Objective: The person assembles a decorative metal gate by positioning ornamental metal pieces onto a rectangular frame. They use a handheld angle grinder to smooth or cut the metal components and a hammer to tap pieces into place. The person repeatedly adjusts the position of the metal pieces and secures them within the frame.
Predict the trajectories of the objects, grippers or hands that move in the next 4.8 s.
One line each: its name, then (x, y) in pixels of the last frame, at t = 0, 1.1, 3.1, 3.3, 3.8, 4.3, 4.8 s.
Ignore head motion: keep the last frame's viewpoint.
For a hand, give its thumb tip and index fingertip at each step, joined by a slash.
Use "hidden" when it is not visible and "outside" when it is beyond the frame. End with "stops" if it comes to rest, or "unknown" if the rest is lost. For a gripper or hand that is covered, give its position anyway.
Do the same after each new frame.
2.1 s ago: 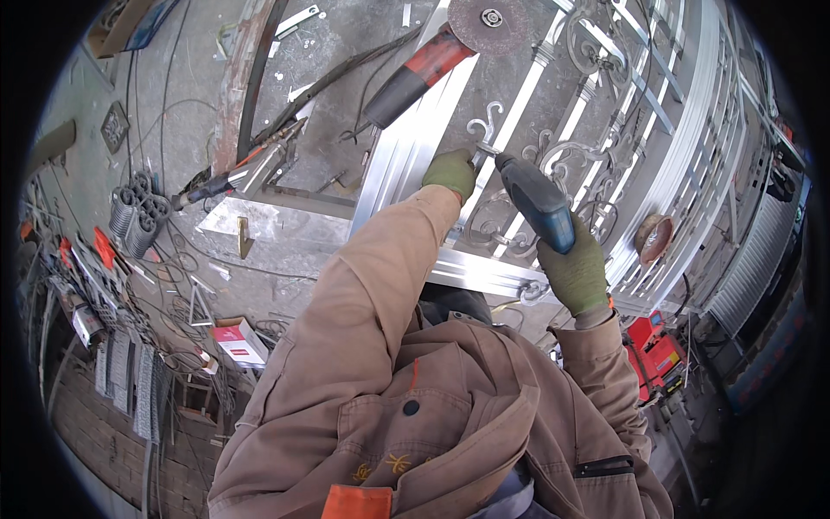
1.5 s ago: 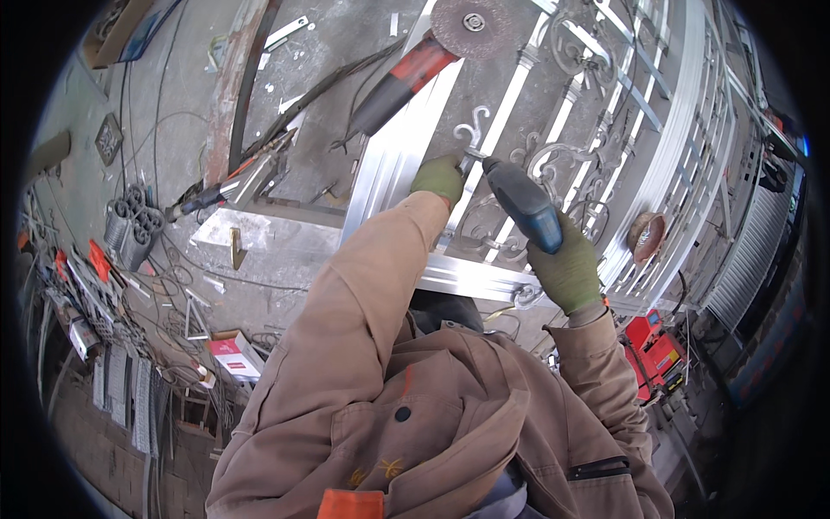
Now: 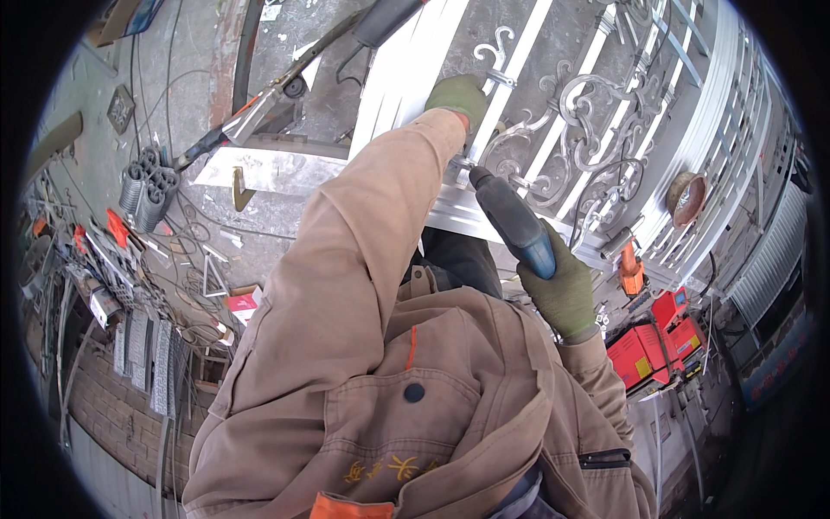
blue corded electric drill: (512, 221) (503, 220) (676, 124) (700, 119) (695, 85) (674, 95) (691, 95)
left hand: (481, 94)/(477, 90) (481, 96)/(478, 93) (458, 92)/(451, 90) (457, 94)/(451, 94) (461, 94)/(452, 92) (456, 91)/(447, 89) (454, 86)/(445, 84)
right hand: (524, 266)/(544, 220) (510, 282)/(534, 218) (667, 148)/(651, 131) (691, 136)/(677, 119) (695, 86)/(686, 80) (681, 91)/(676, 93) (582, 224)/(589, 233)

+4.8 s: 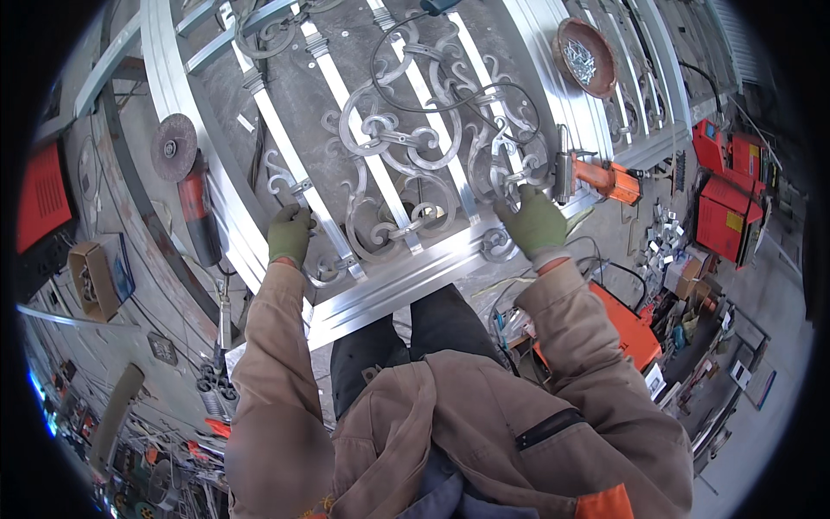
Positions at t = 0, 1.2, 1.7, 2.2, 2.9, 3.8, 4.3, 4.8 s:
small silver rivet: hidden hidden hidden hidden (603, 49) (231, 479) (309, 184) (305, 179)
small silver rivet: hidden hidden hidden hidden hidden (493, 508) (426, 511) (426, 511)
left hand: (306, 207)/(306, 207) (327, 201)/(325, 197) (312, 210)/(316, 209) (314, 210)/(311, 208) (307, 207)/(309, 209) (315, 203)/(317, 200) stops
right hand: (500, 203)/(523, 199) (231, 342)/(223, 314) (565, 110)/(568, 108) (560, 52)/(557, 52) (622, 45)/(615, 44) (253, 471)/(268, 466) (313, 187)/(322, 186) (316, 179)/(319, 173)

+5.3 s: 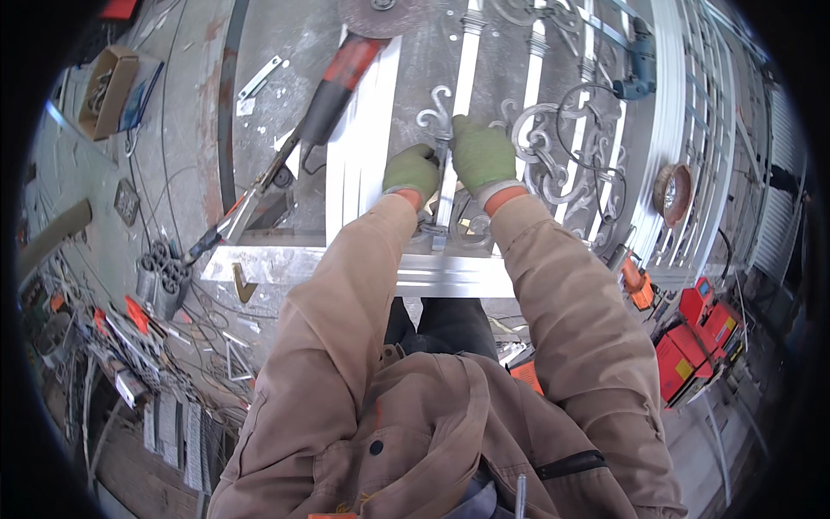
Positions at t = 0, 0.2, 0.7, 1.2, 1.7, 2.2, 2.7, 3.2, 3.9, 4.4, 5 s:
small silver rivet: (520, 496) (520, 496) (520, 496) (516, 508) (466, 246) (464, 248) (446, 259) (441, 233) (440, 231) (440, 230) hidden
right hand: (458, 140)/(462, 131) (464, 151)/(463, 143) (457, 156)/(469, 150) (570, 478)/(514, 482) (483, 258)/(482, 255) (460, 245)/(461, 240) (460, 251)/(458, 258) (443, 242)/(450, 239) (435, 228)/(436, 222) (447, 243)/(452, 237) (435, 240)/(443, 229)

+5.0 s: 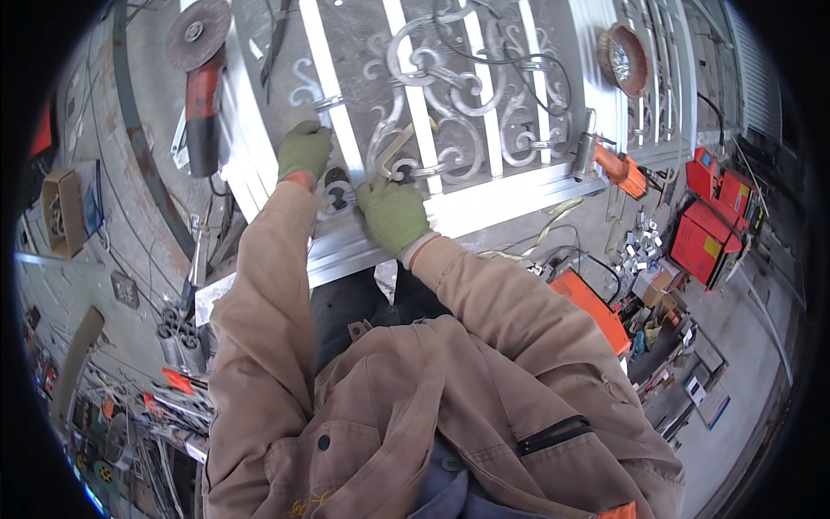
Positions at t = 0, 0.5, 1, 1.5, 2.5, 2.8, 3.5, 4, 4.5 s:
orange pneumatic rivet gun: (611, 165) (619, 161) (604, 162) (611, 260) (445, 225) (438, 220) (425, 216) stops
left hand: (325, 128)/(325, 128) (310, 136)/(308, 136) (300, 140)/(302, 140) (323, 132)/(318, 131) (332, 124)/(330, 120) stops
right hand: (363, 206)/(369, 192) (586, 168)/(598, 147) (593, 159)/(590, 150) (589, 233)/(593, 201) (427, 230)/(408, 195) (421, 225)/(403, 193) (402, 224)/(400, 199) (398, 221)/(400, 202) (397, 217)/(404, 200)

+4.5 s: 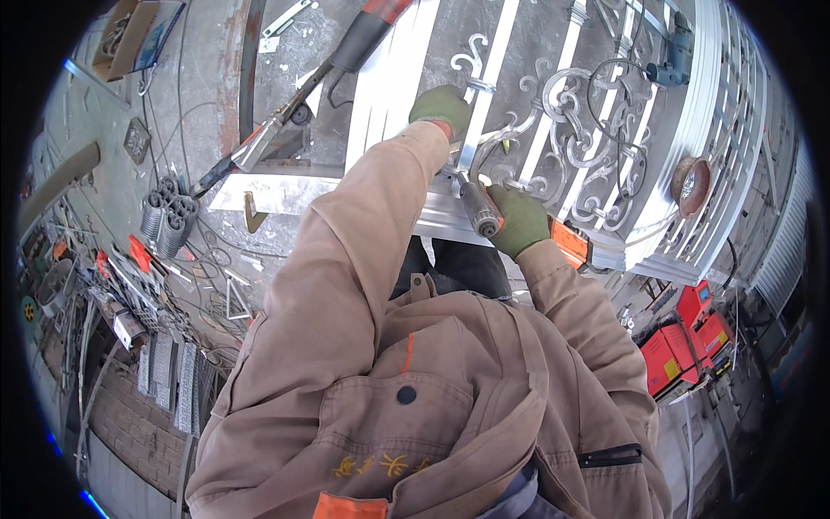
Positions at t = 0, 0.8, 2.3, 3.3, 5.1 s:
orange pneumatic rivet gun: (511, 217) (554, 143) (532, 120) (534, 149) (570, 193)
left hand: (464, 103)/(459, 98) (464, 103)/(459, 99) (464, 106)/(461, 104) (457, 107)/(454, 96) (337, 262)/(333, 251)
right hand: (481, 210)/(491, 199) (533, 144)/(541, 112) (513, 123)/(521, 111) (512, 146)/(519, 121) (578, 243)/(603, 232)

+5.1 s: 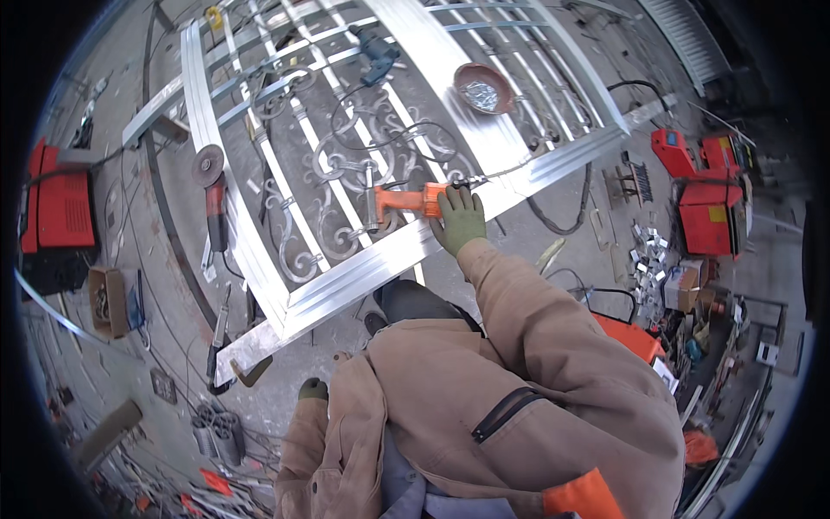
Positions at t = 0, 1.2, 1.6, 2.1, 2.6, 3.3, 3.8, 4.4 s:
large heart-shaped metal scroll ornament: (279, 91) (279, 91) (279, 91) (285, 86) (293, 80) (330, 299) (324, 299) (299, 248)
left hand: (322, 379)/(319, 375) (353, 419)/(354, 418) (371, 414)/(372, 416) (383, 420)/(386, 424) (359, 425)/(359, 428) (317, 319)/(319, 309) (313, 309)/(322, 299) (339, 294)/(343, 292)
right hand: (434, 222)/(442, 196) (369, 224)/(373, 214) (318, 112)/(326, 117) (317, 76)/(318, 85) (344, 83)/(341, 90) (388, 278)/(382, 276) (369, 227)/(355, 236) (321, 212)/(329, 209)

